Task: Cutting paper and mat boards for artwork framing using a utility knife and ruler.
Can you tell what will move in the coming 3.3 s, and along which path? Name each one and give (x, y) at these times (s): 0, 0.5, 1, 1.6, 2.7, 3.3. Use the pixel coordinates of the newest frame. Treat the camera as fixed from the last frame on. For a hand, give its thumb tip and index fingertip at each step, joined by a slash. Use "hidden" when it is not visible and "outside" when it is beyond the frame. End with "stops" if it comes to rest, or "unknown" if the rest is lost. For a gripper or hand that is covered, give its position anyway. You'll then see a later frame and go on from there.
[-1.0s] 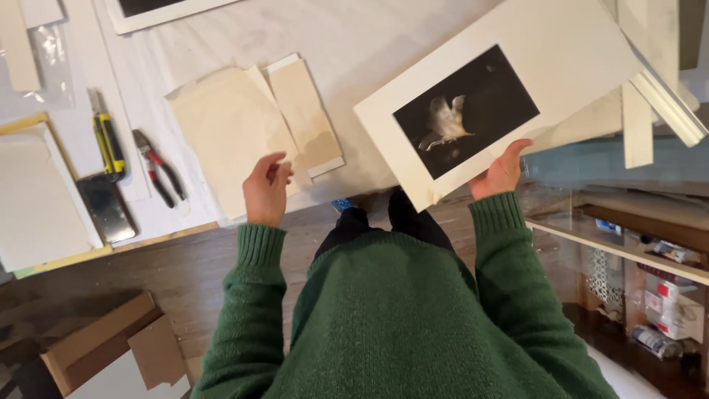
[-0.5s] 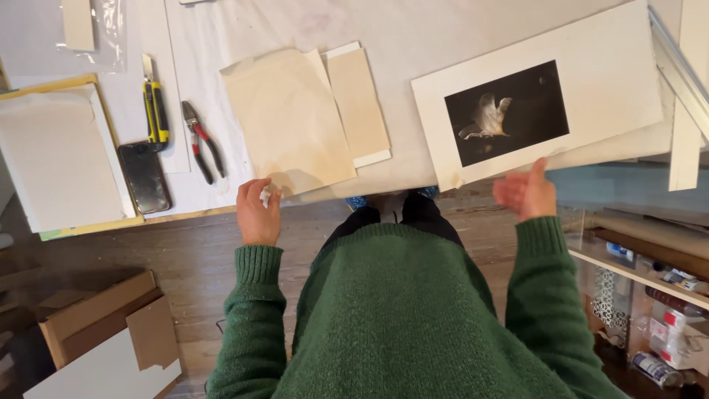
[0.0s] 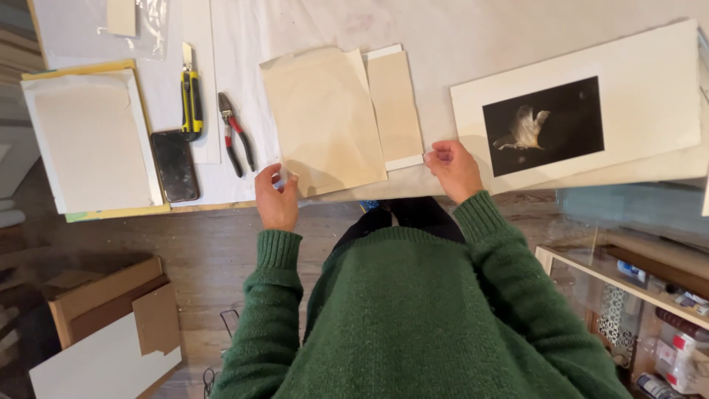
left hand: (293, 177)/(277, 165) (298, 181)/(283, 166) (279, 181)/(267, 163) (270, 175)/(270, 148) (282, 180)/(287, 155) (294, 182)/(294, 164)
right hand: (427, 157)/(433, 147) (423, 164)/(425, 161) (404, 175)/(410, 178) (397, 162)/(404, 167) (363, 182)/(371, 183) (369, 180)/(367, 187)

